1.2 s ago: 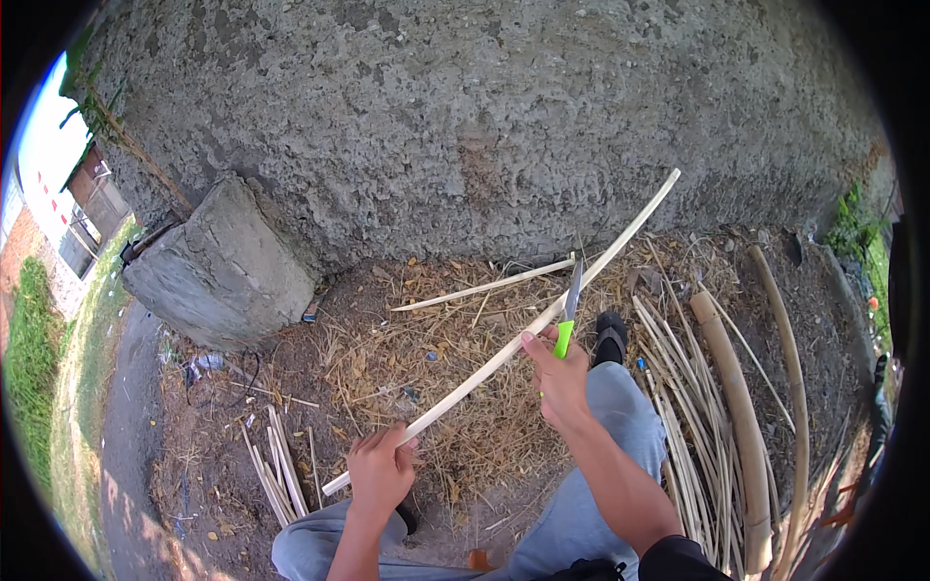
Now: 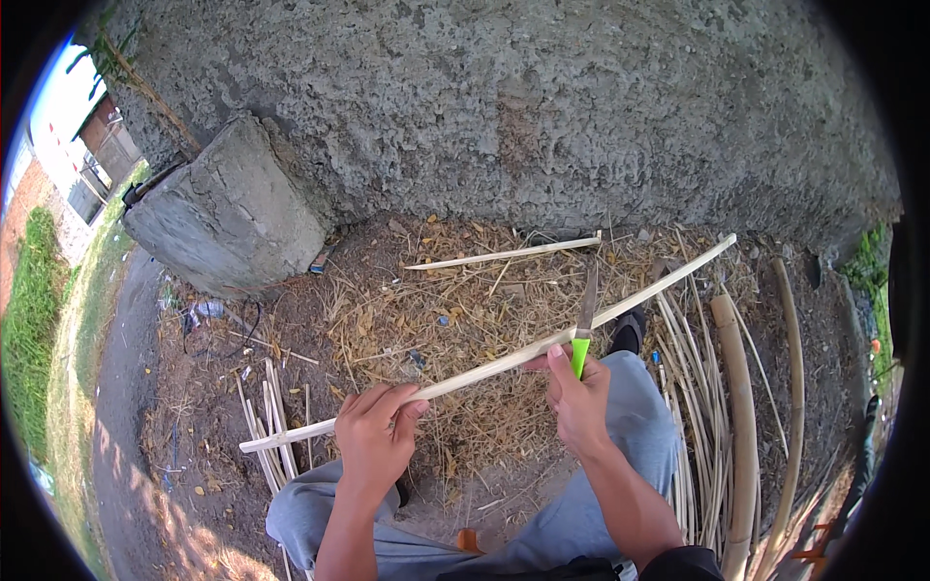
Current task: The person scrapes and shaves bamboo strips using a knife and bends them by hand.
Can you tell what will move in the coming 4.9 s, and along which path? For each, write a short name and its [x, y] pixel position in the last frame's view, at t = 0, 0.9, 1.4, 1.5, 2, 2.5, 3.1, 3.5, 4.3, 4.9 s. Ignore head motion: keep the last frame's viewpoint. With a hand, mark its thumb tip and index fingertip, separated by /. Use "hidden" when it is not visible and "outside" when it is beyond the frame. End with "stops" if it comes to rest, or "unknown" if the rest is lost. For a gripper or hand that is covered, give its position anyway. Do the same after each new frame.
long bamboo strip: [501, 365] [458, 338] [473, 359] [473, 359] [452, 361] [458, 358] [470, 368] [467, 373] [494, 355] [600, 307]
knife with green handle: [583, 331] [584, 318] [631, 294] [631, 293] [639, 286] [641, 287] [658, 297] [654, 299] [644, 301] [659, 290]
left hand: [422, 405]/[416, 392] [347, 405]/[337, 392] [354, 415]/[346, 402] [356, 414]/[349, 401] [357, 402]/[349, 399] [365, 406]/[352, 398] [390, 409]/[379, 389] [387, 414]/[383, 400] [376, 379]/[385, 373] [368, 380]/[352, 353]
right hand: [556, 349]/[547, 358] [549, 348]/[546, 341] [596, 302]/[595, 312] [595, 299]/[595, 311] [609, 296]/[601, 285] [609, 297]/[603, 282] [623, 290]/[622, 310] [622, 287]/[618, 312] [616, 301]/[601, 310] [626, 287]/[616, 294]

